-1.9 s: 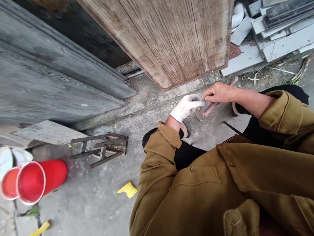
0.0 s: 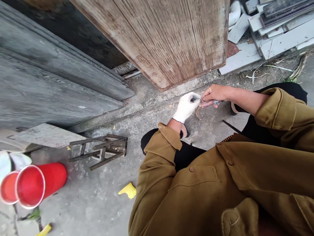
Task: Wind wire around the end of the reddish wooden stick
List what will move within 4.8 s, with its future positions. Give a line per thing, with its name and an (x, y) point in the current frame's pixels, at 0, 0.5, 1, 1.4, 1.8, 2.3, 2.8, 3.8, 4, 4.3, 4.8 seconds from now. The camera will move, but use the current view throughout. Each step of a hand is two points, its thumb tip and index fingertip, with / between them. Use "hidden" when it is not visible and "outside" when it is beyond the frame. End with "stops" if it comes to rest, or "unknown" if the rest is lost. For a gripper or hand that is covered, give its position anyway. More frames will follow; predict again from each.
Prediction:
straight reddish wooden stick: (210, 104) (218, 89) (221, 83) (222, 82) (221, 92) (211, 103) (222, 81) (212, 107) (214, 101) (221, 92) (222, 89)
left hand: (199, 102)/(200, 99) (197, 94)/(198, 97) (200, 99)/(203, 101) (202, 101)/(203, 103) (200, 102)/(201, 101) (198, 96)/(200, 97) (202, 101)/(203, 105) (200, 104)/(200, 106) (199, 102)/(200, 102) stops
right hand: (201, 102)/(202, 105) (202, 94)/(202, 98) (201, 96)/(202, 97) (203, 97)/(204, 97) (206, 96)/(209, 101) (200, 100)/(205, 102) (206, 98)/(207, 101) (202, 102)/(207, 106) (201, 98)/(204, 105) (205, 99)/(205, 98) (205, 97)/(205, 99)

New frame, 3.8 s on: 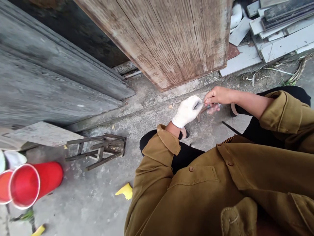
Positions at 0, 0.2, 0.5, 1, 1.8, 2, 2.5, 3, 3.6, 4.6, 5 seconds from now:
straight reddish wooden stick: (213, 108) (215, 103) (222, 93) (223, 90) (219, 100) (221, 95) (218, 102) (219, 101) (219, 98) (233, 97) (233, 105)
thin silver wire: (205, 104) (203, 102) (204, 99) (204, 100) (206, 102) (205, 101) (215, 102) (215, 93) (207, 91) (217, 108) (225, 117)
left hand: (201, 105)/(201, 107) (200, 103)/(201, 103) (203, 102)/(202, 103) (201, 101)/(201, 103) (204, 105)/(206, 107) (205, 105)/(206, 108) (199, 103)/(201, 102) (200, 103)/(200, 102) (200, 104)/(199, 104) (213, 112)/(211, 113) (219, 117)/(219, 116)
right hand: (203, 103)/(208, 108) (202, 99)/(205, 106) (206, 100)/(206, 99) (206, 99)/(207, 100) stops

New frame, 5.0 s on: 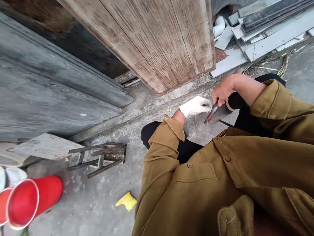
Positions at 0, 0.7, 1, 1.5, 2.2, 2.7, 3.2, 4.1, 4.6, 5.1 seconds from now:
straight reddish wooden stick: (220, 97) (218, 117) (209, 111) (209, 85) (206, 84) (221, 110) (204, 87) (206, 81) (203, 84) (206, 100)
curved brown stick with wire coil: (195, 103) (195, 103) (195, 103) (207, 118) (205, 124) (204, 121) (206, 115) (203, 112) (207, 114) (198, 111)
thin silver wire: (214, 109) (213, 121) (205, 114) (202, 86) (198, 83) (219, 114) (197, 87) (197, 76) (194, 82) (197, 98)
left hand: (208, 109)/(209, 108) (207, 121)/(208, 120) (203, 114)/(199, 112) (211, 109)/(208, 111) (206, 105)/(205, 108) (208, 111)/(204, 114) (207, 108)/(207, 111) (210, 119)/(209, 111) (212, 119)/(214, 110) (205, 111)/(205, 101)

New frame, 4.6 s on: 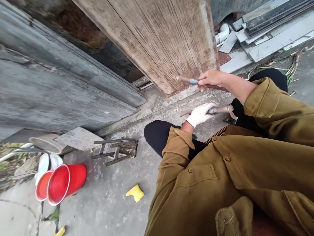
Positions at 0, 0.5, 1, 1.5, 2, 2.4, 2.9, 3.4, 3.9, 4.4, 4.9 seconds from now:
straight reddish wooden stick: (201, 83) (202, 95) (221, 63) (214, 54) (199, 85) (209, 89) (207, 91) (214, 98) (202, 78) (207, 101) (205, 83)
curved brown stick with wire coil: (207, 111) (200, 109) (204, 107) (187, 106) (207, 112) (201, 118) (199, 114) (205, 110) (201, 115) (205, 110) (199, 114)
thin silver wire: (194, 81) (197, 95) (218, 53) (211, 45) (192, 84) (203, 89) (203, 92) (210, 101) (197, 77) (202, 104) (199, 83)
left hand: (212, 115)/(214, 108) (206, 108)/(206, 99) (199, 106)/(201, 98) (194, 104)/(189, 96) (196, 95)/(198, 95) (203, 103)/(203, 105) (202, 101)/(203, 105) (206, 105)/(204, 109) (205, 103)/(205, 107) (201, 104)/(200, 105) (203, 106)/(204, 108)
right hand: (194, 84)/(197, 86) (197, 98)/(196, 100) (219, 56)/(218, 58) (212, 54)/(210, 57) (193, 87)/(194, 91) (208, 91)/(210, 92) (204, 94)/(209, 97) (213, 99)/(215, 99) (200, 84)/(201, 86) (210, 105)/(210, 106) (204, 87)/(204, 87)

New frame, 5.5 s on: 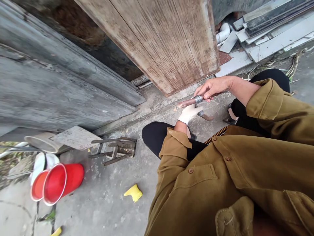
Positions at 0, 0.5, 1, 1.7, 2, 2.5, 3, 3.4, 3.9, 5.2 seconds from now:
straight reddish wooden stick: (203, 98) (201, 82) (199, 91) (201, 80) (196, 102) (200, 83) (202, 98) (203, 93) (209, 108) (205, 88)
curved brown stick with wire coil: (203, 115) (208, 110) (212, 110) (193, 110) (197, 110) (205, 109) (205, 113) (205, 116) hidden (205, 112)
thin silver wire: (199, 99) (193, 78) (191, 86) (196, 77) (189, 101) (194, 81) (197, 102) (198, 94) (205, 111) (198, 88)
left hand: (203, 107)/(201, 103) (196, 112)/(198, 106) (199, 113)/(202, 107) (185, 103)/(185, 108) unknown
right hand: (201, 100)/(200, 99) (193, 81)/(194, 84) (194, 90)/(195, 91) (196, 80)/(196, 84) (193, 102)/(193, 103) (198, 84)/(199, 87) (203, 103)/(208, 106) (202, 95)/(205, 97) (209, 112)/(214, 111) (201, 91)/(205, 93)

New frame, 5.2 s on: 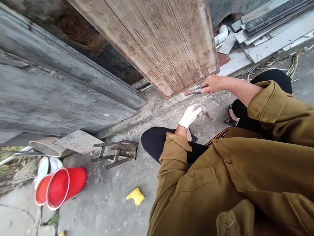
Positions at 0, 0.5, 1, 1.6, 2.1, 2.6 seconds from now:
straight reddish wooden stick: (205, 90) (213, 114) (198, 96) (198, 87) (201, 81) (208, 93)
curved brown stick with wire coil: (206, 114) (199, 123) (201, 121) (203, 119) (203, 115) (207, 110)
thin silver wire: (198, 90) (210, 118) (193, 97) (192, 83) (195, 75) (201, 86)
right hand: (201, 93)/(204, 94) (212, 115)/(217, 114) (196, 101)/(201, 102) (190, 84)/(194, 90) (194, 76)/(196, 81) (198, 86)/(202, 89)

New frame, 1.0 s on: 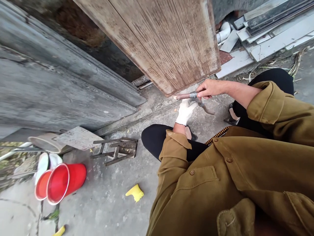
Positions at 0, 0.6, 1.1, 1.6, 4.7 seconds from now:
straight reddish wooden stick: (199, 94) (199, 85) (202, 79) (209, 92) (208, 112)
curved brown stick with wire coil: (201, 119) (203, 117) (203, 114) (207, 109) hidden
thin silver wire: (193, 95) (193, 81) (196, 73) (202, 85) (205, 115)
right hand: (196, 99)/(201, 100) (191, 82)/(195, 88) (195, 73)/(197, 79) (199, 84)/(202, 87) (209, 114)/(213, 115)

